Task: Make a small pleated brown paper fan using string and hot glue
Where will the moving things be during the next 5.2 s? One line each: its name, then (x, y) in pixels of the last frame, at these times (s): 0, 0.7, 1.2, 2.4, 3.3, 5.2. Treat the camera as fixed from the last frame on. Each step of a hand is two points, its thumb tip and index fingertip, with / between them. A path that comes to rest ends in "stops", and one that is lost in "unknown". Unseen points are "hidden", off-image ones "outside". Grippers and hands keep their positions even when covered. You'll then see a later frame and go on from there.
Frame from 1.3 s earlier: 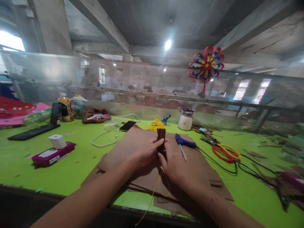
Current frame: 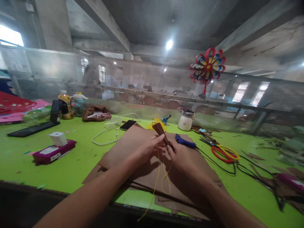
pleated brown paper bundle: (163, 135) (165, 165) (161, 159) (159, 153) (158, 158) hidden
yellow string: (159, 170) (155, 188) (156, 182) (157, 178) (174, 163) hidden
left hand: (163, 135)/(165, 141) (170, 146)/(173, 161) (169, 146)/(173, 157) (161, 144)/(164, 149) (157, 149)/(162, 150) unknown
right hand: (169, 145)/(163, 141) (175, 153)/(168, 155) (172, 147)/(164, 148) (165, 131)/(162, 129) (159, 119)/(160, 117) (162, 166)/(158, 168)

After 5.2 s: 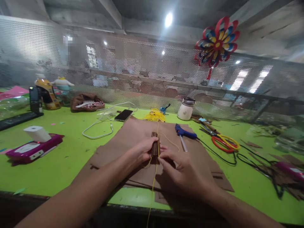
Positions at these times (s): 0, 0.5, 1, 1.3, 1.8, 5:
yellow string: (158, 142) (160, 147) (160, 151) (159, 149) (157, 156) (159, 178)
right hand: (162, 163)/(158, 166) (163, 168)/(161, 172) (162, 175)/(162, 179) (162, 179)/(167, 187) (164, 183)/(165, 189) (158, 152)/(159, 155)

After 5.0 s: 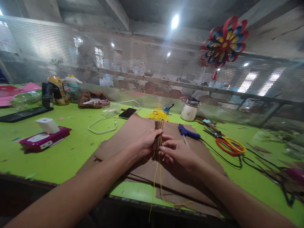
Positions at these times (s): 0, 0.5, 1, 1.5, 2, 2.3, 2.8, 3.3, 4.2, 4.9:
pleated brown paper bundle: (158, 141) (158, 141) (159, 141) (157, 140) (155, 137) (156, 138) (156, 138) (157, 135) (163, 138) (164, 144)
yellow string: (161, 174) (160, 173) (160, 175) (160, 175) (163, 174) (164, 174) (165, 175) (166, 176) (165, 177) (165, 179)
left hand: (163, 132)/(163, 133) (165, 133)/(166, 135) (164, 133)/(165, 134) (162, 130)/(166, 133) (160, 128)/(163, 130) (160, 130)/(167, 135) (160, 130)/(166, 134) (162, 130)/(162, 133) (169, 136)/(174, 142) (170, 142)/(166, 153)
right hand: (160, 148)/(161, 152) (162, 146)/(164, 152) (165, 150)/(164, 157) (160, 156)/(156, 150) (157, 153)/(161, 166) (161, 151)/(167, 163) (163, 153)/(167, 163) (163, 153)/(168, 163) (171, 133)/(168, 126) (175, 138)/(165, 128)

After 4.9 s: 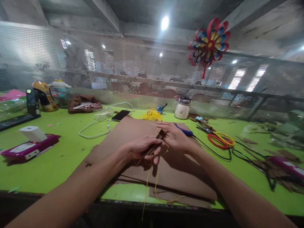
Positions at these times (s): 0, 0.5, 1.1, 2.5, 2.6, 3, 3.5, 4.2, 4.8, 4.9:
pleated brown paper bundle: (156, 144) (153, 152) (156, 141) (159, 124) (159, 122) (150, 129) (142, 124) (143, 123) (151, 125) (153, 125)
yellow string: (148, 179) (148, 184) (148, 178) (146, 162) (144, 161) (143, 163) (145, 166) (145, 169) stops
yellow string: (157, 179) (156, 183) (152, 181) (168, 147) (168, 146) (160, 158) hidden hidden (162, 150) (162, 151)
left hand: (162, 142)/(157, 153) (164, 149)/(163, 154) (163, 142)/(160, 148) (141, 121)/(143, 115) (133, 116)/(134, 108) (139, 111)/(144, 114) (147, 120)/(154, 124) (147, 123)/(148, 123) (155, 126)/(158, 126) (157, 127)/(160, 128)
right hand: (166, 137)/(156, 128) (166, 145)/(159, 144) (167, 141)/(165, 141) (169, 130)/(169, 132) (167, 129)/(168, 131) (154, 133)/(156, 137) (144, 131)/(145, 132) (143, 143)/(145, 149) (162, 114)/(160, 113) (158, 113)/(156, 110)

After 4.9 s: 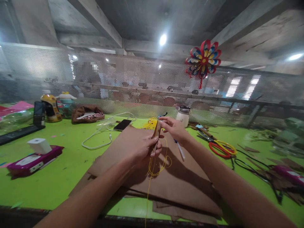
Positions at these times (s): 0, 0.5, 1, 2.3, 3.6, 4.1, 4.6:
pleated brown paper bundle: (156, 136) (160, 139) (158, 140) (147, 133) (145, 133) (150, 137) (155, 141)
yellow string: (150, 181) (151, 183) (151, 182) (149, 189) (148, 183) (147, 185) (148, 186)
yellow string: (165, 161) (165, 163) (166, 160) (153, 159) (163, 161) stops
blue hot glue gun: (176, 139) (176, 139) (176, 139) (176, 139) (176, 139) (180, 139) (189, 133)
left hand: (160, 138)/(163, 138) (164, 143)/(168, 139) (163, 143)/(165, 144) (151, 137)/(153, 135) (148, 137)/(151, 136) (152, 141)/(155, 141) (156, 145)/(159, 145)
right hand: (160, 124)/(158, 121) (161, 124)/(161, 125) (160, 127)/(162, 123) (157, 157)/(153, 158) unknown

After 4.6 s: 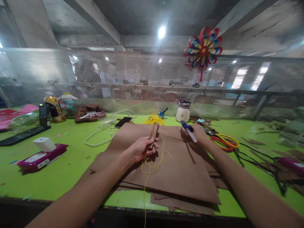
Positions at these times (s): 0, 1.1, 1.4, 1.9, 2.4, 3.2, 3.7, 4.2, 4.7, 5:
blue hot glue gun: (187, 128) (172, 131) (172, 130) (174, 129) (177, 127) (178, 127) (177, 128) (178, 128) (176, 130) (179, 127)
right hand: (186, 131)/(186, 131) (173, 132)/(173, 141) (174, 132)/(174, 140) (175, 130)/(174, 137) (177, 128)/(175, 133) (178, 127)/(176, 131) (178, 128)/(175, 133) (179, 128)/(176, 131) (178, 129)/(174, 133) (180, 127)/(177, 130)

